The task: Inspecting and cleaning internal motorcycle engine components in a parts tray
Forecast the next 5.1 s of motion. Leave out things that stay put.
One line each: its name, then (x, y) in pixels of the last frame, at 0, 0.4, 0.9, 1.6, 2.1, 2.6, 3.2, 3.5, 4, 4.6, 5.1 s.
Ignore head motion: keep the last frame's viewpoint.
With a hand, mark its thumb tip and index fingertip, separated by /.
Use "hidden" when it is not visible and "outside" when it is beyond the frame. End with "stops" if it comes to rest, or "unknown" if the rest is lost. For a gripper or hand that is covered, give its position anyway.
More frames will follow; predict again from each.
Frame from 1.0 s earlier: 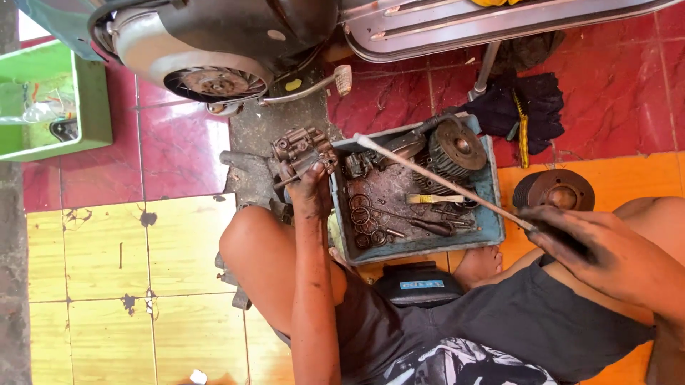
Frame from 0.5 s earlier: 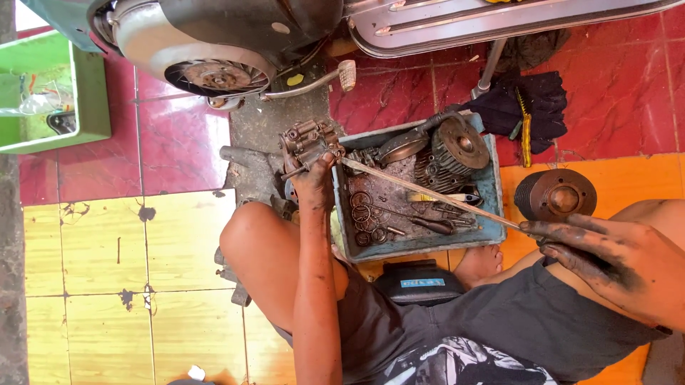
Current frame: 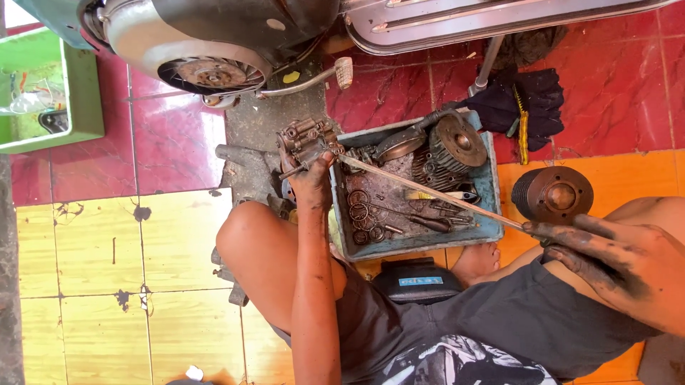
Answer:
metal carburetor: (308, 143) (310, 142) (311, 143) (315, 146) (322, 149) (326, 150) (324, 146) (330, 149) (330, 151) (328, 150) (321, 146)
long screwdriver with dark handle: (478, 210) (480, 213) (491, 200) (512, 199) (523, 192) (526, 195) (534, 198) (531, 199) (525, 199) (527, 204) (579, 217)
left hand: (328, 153)/(282, 133) (329, 155)/(282, 134) (333, 155)/(284, 135) (339, 162)/(288, 132) (343, 163)/(299, 136) (349, 162)/(313, 133) (346, 162)/(301, 130) (353, 164)/(315, 132) (355, 168)/(320, 132) (354, 159)/(318, 131) (326, 152)/(327, 147)
right hand: (559, 260)/(542, 227) (558, 265)/(531, 229) (597, 249)/(528, 209) (607, 240)/(553, 200) (598, 236)/(541, 182) (568, 244)/(528, 183) (582, 223)/(594, 209) (564, 216)/(589, 198) (587, 224)/(565, 196) (613, 235)/(570, 201) (630, 245)/(624, 216)

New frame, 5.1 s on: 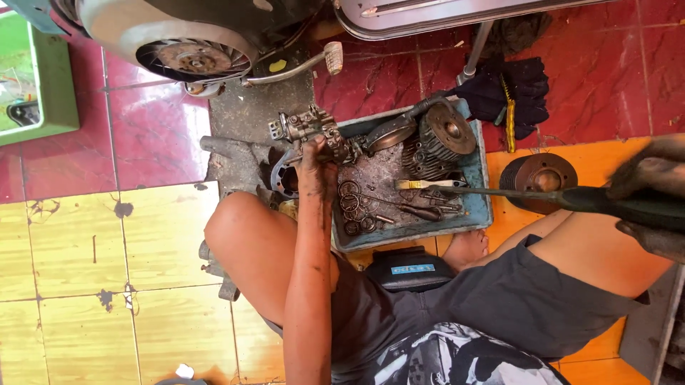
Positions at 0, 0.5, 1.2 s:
long screwdriver with dark handle: (567, 198) (566, 164) (522, 151)
left hand: (315, 139)/(316, 134) (307, 139)/(317, 138) (324, 142)/(295, 133)
right hand: (617, 224)/(611, 196) (679, 167)/(642, 160) (619, 146)/(613, 154)

